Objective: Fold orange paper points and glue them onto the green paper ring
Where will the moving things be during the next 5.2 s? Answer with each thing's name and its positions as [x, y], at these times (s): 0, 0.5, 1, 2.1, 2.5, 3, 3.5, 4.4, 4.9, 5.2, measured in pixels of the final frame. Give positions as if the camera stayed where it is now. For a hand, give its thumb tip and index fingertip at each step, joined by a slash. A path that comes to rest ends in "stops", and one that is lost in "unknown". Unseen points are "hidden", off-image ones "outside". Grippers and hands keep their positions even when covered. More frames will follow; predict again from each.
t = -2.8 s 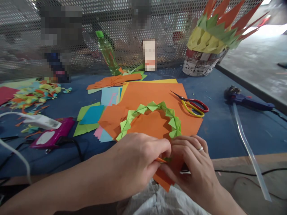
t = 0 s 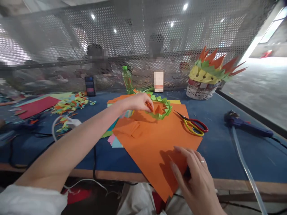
green paper ring with orange points: [159, 107] [155, 105] [156, 105] [153, 104] stops
left hand: [151, 112]/[152, 111] [151, 106]/[152, 104] [158, 106]/[158, 103] [151, 119]/[151, 123] [156, 199]/[155, 199] [157, 166]/[152, 177] [167, 175]/[157, 179] [163, 189]/[173, 187] [158, 186]/[169, 177] [132, 130]/[131, 123]
right hand: [174, 164]/[175, 151] [173, 163]/[174, 151] [172, 163]/[172, 153] [171, 164]/[172, 153] [171, 166]/[173, 154] [171, 175]/[167, 168] [167, 174]/[163, 170] [176, 175]/[169, 166] [178, 170]/[173, 161] [178, 170]/[173, 162]

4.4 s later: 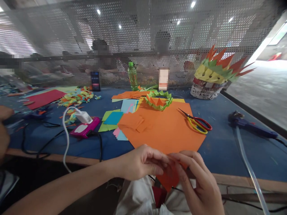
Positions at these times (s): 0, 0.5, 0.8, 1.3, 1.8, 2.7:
small orange paper square: hidden hidden hidden [134, 121] [157, 134] [169, 155]
left hand: [168, 179]/[177, 177] [162, 176]/[173, 169] [136, 125]/[136, 118] [132, 125]/[132, 119] [153, 136]/[157, 129] [169, 159]/[168, 145]
right hand: [180, 167]/[173, 159] [182, 163]/[177, 155] [181, 163]/[177, 155] [180, 163]/[175, 157] [184, 161]/[179, 152] [171, 161]/[168, 151]

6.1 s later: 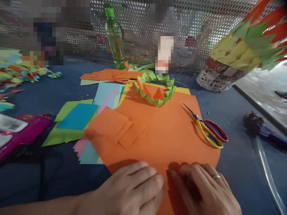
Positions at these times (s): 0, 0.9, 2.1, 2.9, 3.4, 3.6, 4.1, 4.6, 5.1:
small orange paper square: [166, 186] [165, 190] [150, 196] [153, 192] [165, 201] [162, 183] [168, 176] [167, 175] [167, 173]
left hand: [154, 189]/[166, 188] [152, 213]/[162, 197] outside/[139, 203] [124, 202]/[142, 195] outside outside outside/[158, 213] outside/[163, 202] outside/[159, 202]

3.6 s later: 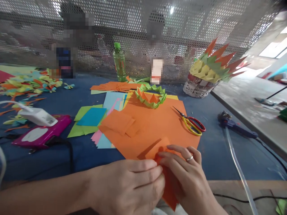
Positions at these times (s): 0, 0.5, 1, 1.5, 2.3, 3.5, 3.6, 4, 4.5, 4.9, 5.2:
left hand: [153, 196]/[164, 187] [154, 180]/[156, 174] [154, 168]/[159, 163] [156, 168]/[157, 166] [156, 163]/[157, 165] [155, 162]/[156, 165] [155, 162]/[156, 165] [159, 170]/[162, 162] [159, 167]/[161, 164] [160, 166]/[160, 164] [160, 169]/[158, 167]
right hand: [172, 165]/[161, 164] [170, 169]/[168, 166] [166, 167]/[169, 167] [168, 166]/[170, 167] [168, 161]/[171, 168] [167, 161]/[170, 164] [167, 160]/[171, 164] [167, 161]/[172, 164] [170, 162]/[171, 154] [164, 163]/[168, 153] [172, 162]/[170, 154]

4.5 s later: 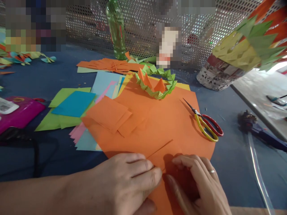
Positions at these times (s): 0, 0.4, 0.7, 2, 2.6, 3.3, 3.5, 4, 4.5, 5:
small orange paper square: [165, 157] [165, 158] [165, 158] [160, 164] [162, 166] [168, 164] [167, 163] [168, 163] [168, 162] [168, 160]
left hand: [160, 195]/[162, 182] [163, 196]/[161, 182] [162, 202]/[158, 188] [154, 197]/[159, 187] [151, 186]/[160, 178] [161, 168]/[154, 178] [162, 167]/[155, 177] [162, 165]/[156, 176] [158, 166]/[164, 164] [153, 161]/[167, 159]
right hand: [173, 173]/[176, 164] [166, 175]/[173, 163] [176, 177]/[175, 165] [178, 183]/[169, 177] [176, 190]/[166, 185] [178, 192]/[172, 191] [176, 192]/[170, 190] [177, 190]/[171, 189] [171, 192]/[166, 183] [172, 188]/[165, 185]

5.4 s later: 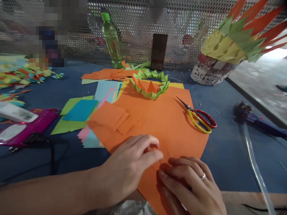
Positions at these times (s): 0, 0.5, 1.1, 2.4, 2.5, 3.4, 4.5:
small orange paper square: [163, 153] [160, 152] [161, 153] [156, 151] [157, 152] [160, 155] [161, 153]
left hand: [149, 156]/[161, 160] [148, 167]/[161, 167] [157, 172]/[161, 168] [159, 181]/[160, 178] [158, 180]/[160, 177] [157, 185]/[159, 188] [164, 196]/[165, 183]
right hand: [169, 179]/[161, 173] [184, 174]/[169, 155] [185, 163]/[165, 146] [181, 163]/[160, 163] [179, 164]/[164, 166] [169, 166]/[173, 168] [169, 164]/[173, 165]

